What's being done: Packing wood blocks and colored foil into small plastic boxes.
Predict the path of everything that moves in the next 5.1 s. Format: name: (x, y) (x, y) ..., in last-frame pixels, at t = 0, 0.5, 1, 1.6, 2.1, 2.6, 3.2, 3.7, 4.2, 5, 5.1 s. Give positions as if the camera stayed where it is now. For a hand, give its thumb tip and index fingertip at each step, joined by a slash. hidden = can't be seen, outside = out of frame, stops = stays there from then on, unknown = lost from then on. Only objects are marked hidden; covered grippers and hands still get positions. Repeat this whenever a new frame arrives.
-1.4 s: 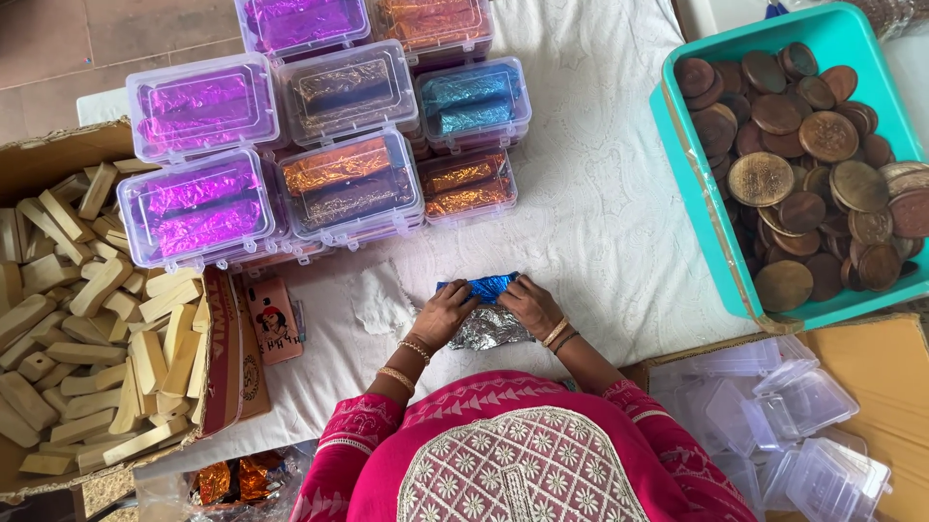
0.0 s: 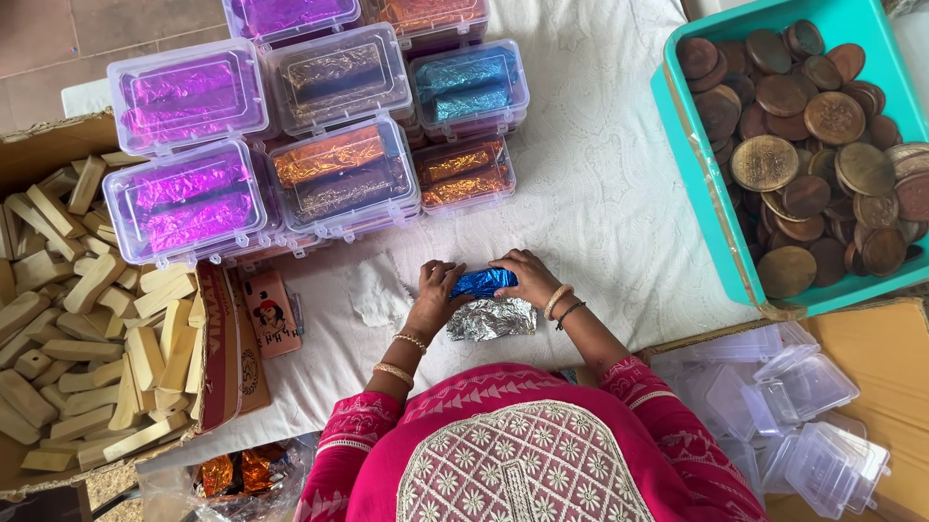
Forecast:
blue foil wrapper: (486, 299) (486, 304) (486, 307) (489, 305) (486, 302) (482, 302) (479, 300) (479, 296) (483, 297) (501, 275) (503, 255)
left hand: (474, 299)/(464, 263) (472, 318)/(465, 286) (471, 316)/(466, 288) (471, 314)/(467, 287) (471, 316)/(466, 288) (463, 316)/(468, 281) (466, 327)/(467, 312) (466, 308)/(462, 296) (467, 314)/(470, 291) (476, 295)/(482, 280) (476, 275)/(483, 264)
right hand: (495, 299)/(490, 265) (498, 309)/(493, 280) (503, 309)/(492, 282) (508, 340)/(498, 318) (501, 316)/(503, 310) (498, 307)/(495, 296) (497, 306)/(495, 296) (496, 301)/(505, 294) (502, 305)/(499, 286) (519, 290)/(509, 261) (520, 269)/(510, 241)

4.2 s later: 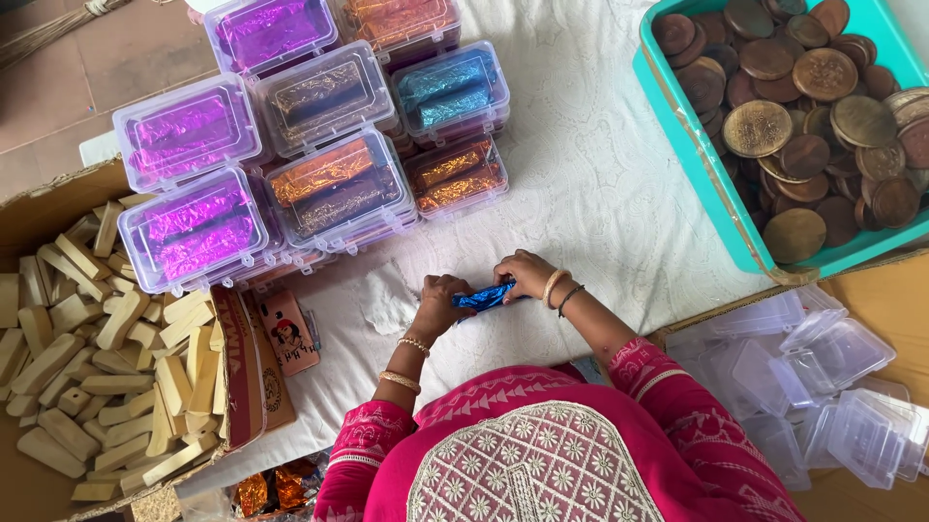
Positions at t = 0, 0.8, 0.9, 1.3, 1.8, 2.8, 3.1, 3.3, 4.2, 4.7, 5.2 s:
blue foil wrapper: (483, 297) (497, 274) (496, 254) (499, 213) (496, 213) (507, 219) stops
white wiping rag: (388, 302) (388, 302) (388, 302) (388, 302) (388, 302) (388, 302) (388, 302) (388, 302) (382, 309) (475, 320) (480, 318)
pale wood block: hidden hidden hidden hidden hidden hidden hidden hidden (161, 395) (202, 409) (468, 329)
left hand: (472, 316)/(472, 293) (477, 296)/(481, 281) (475, 276)/(481, 265) (480, 243)/(493, 235) (477, 251)/(492, 237) (428, 389)/(428, 366) (381, 425)/(379, 411) (333, 443)/(328, 433) (166, 415)/(157, 415) (199, 438)/(184, 424) (476, 355)/(468, 340)
right hand: (505, 304)/(500, 286) (520, 287)/(507, 259) (519, 266)/(506, 239) (531, 216)/(511, 203) (529, 224)/(517, 211) (536, 305)/(531, 284) (539, 311)/(534, 293) (537, 314)/(532, 296) (392, 323)/(358, 307) (467, 330)/(471, 317) (467, 347)/(476, 327)

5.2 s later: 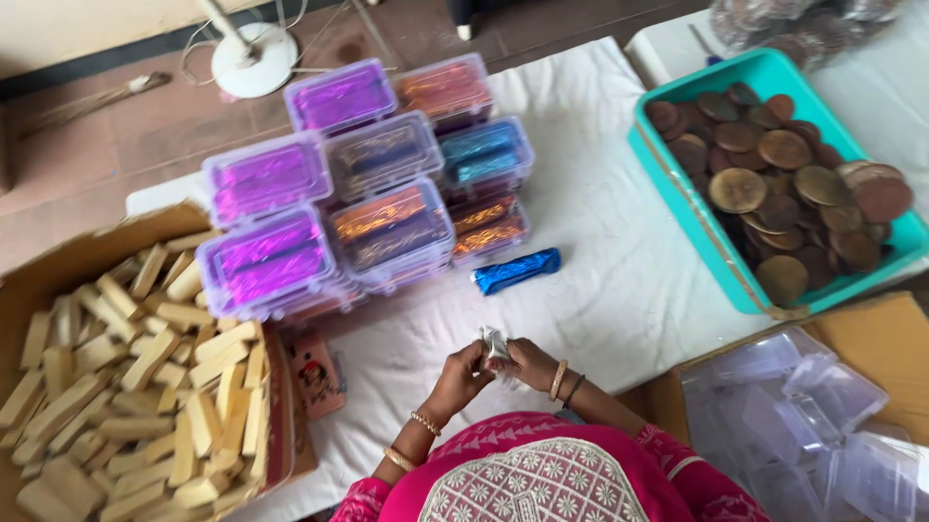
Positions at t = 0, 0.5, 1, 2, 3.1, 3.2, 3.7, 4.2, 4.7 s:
white wiping rag: (495, 345) (519, 352) (553, 356) (590, 348) (586, 343) (589, 341) (545, 331) (506, 371) (539, 362)
pale wood block: (486, 352) (507, 355) (522, 350) (498, 311) stops
pale wood block: hidden hidden hidden hidden (215, 397) (219, 394) (361, 396) (492, 374) (523, 364)
left hand: (496, 374)/(488, 360) (518, 356)/(514, 346) (517, 349)/(514, 339) (357, 361)/(355, 353) (263, 356)/(251, 351) (256, 361)/(249, 354) (346, 418)/(342, 392) (488, 389)/(490, 364) (501, 357)/(500, 359)
right hand: (487, 368)/(493, 352) (519, 373)/(520, 337) (551, 367)/(559, 347) (580, 356)/(584, 339) (580, 345)/(593, 336) (584, 342)/(597, 336) (540, 346)/(544, 333) (498, 392)/(504, 391) (543, 371)/(540, 351)

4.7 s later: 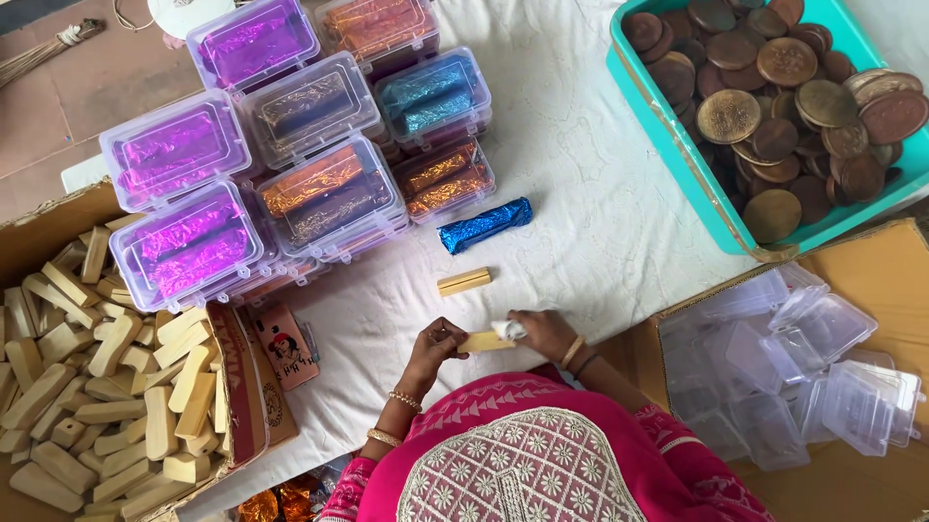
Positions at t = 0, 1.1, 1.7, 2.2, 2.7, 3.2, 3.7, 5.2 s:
white wiping rag: (509, 331) (545, 281) (527, 299) (583, 296) (564, 271) (523, 279) (517, 281) (573, 276)
pale wood block: (464, 281) (456, 284) (501, 334) (518, 273) (511, 276) (498, 278) (513, 254) (526, 269)
pale wood block: (485, 341) (511, 269) (519, 266) (519, 266) (515, 267) (500, 272) (528, 253) (528, 261)
left hand: (461, 335)/(461, 336) (453, 299)/(447, 283) (491, 332)/(501, 334) (510, 287)/(510, 267) (504, 287)/(499, 265) (502, 288)/(499, 265) (518, 281)/(515, 267) (522, 282)/(516, 262)
right hand: (508, 345)/(506, 323) (532, 282)/(535, 251) (521, 309)/(520, 292) (583, 278)/(590, 273) (582, 256)/(573, 249) (520, 273)/(515, 252) (532, 273)/(530, 254) (582, 264)/(576, 264)

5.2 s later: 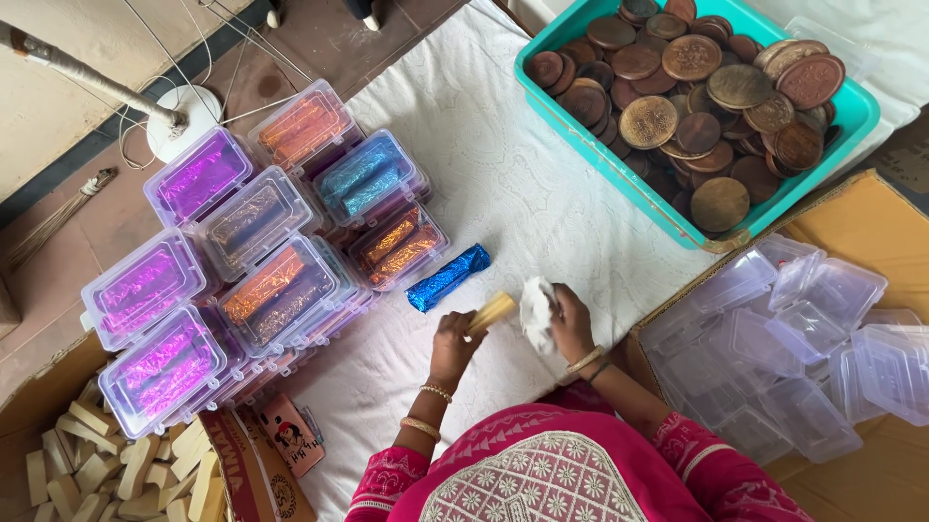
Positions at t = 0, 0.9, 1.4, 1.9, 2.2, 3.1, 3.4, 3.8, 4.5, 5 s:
white wiping rag: (539, 312) (519, 323) (529, 337) (554, 337) (542, 314) (453, 380) (382, 385) (312, 392) stops
pale wood block: (492, 315) (514, 319) (484, 300) (469, 305) stops
pale wood block: (491, 307) (510, 312) (481, 293) (465, 297) stops
left hand: (485, 331)/(474, 313) (508, 340)/(497, 319) (478, 319)/(467, 300) (471, 323)/(453, 296) (468, 327)/(450, 299) (458, 393)/(441, 363) (376, 401)/(365, 377) (357, 452)/(336, 427) outside outside
right hand: (540, 301)/(537, 301) (533, 296)/(502, 299) (535, 312)/(516, 318) (559, 316)/(551, 313) (547, 293)/(545, 290) (461, 372)/(452, 362) (450, 375)/(442, 369) (466, 378)/(461, 372) stops

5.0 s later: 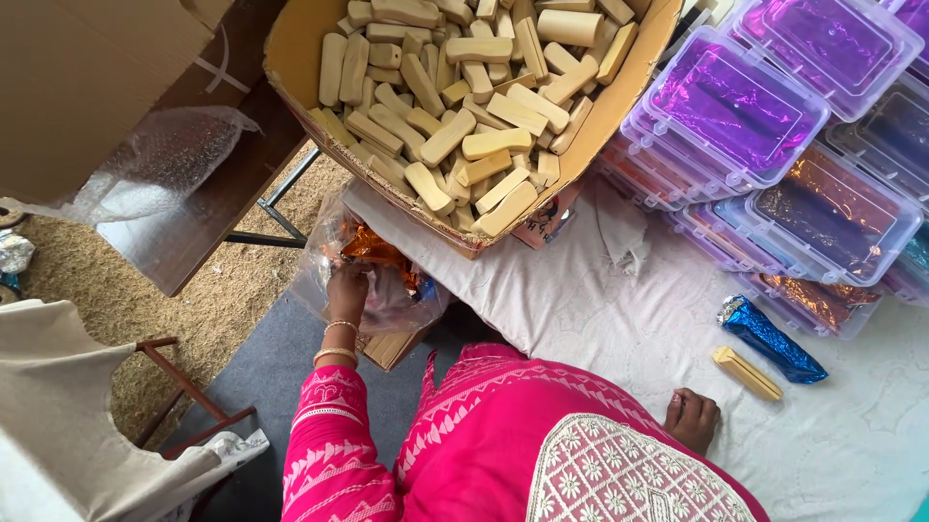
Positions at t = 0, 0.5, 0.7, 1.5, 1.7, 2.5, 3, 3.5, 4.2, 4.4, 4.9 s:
crumpled blue and silver foil sheet: hidden hidden hidden hidden hidden (414, 294) (492, 327) (554, 317) (680, 362) (677, 372) (657, 368)
left hand: (365, 274)/(370, 268) (420, 312)/(417, 286) (404, 274)/(403, 266) (426, 301)/(424, 277) (423, 294)/(424, 285) (386, 291)/(384, 298) (475, 345)/(475, 338) (419, 308)/(407, 293) (406, 298)/(409, 278) (417, 302)/(412, 302) (659, 378)/(665, 334)
right hand: (675, 394)/(677, 389) (687, 393)/(691, 389) (689, 395)/(693, 391) (684, 390)/(689, 387) (686, 390)/(691, 388) (658, 363)/(660, 357) (506, 359)/(503, 347) (573, 338)/(568, 323) (695, 408)/(691, 397) (687, 411)/(683, 399) (675, 407)/(686, 410)

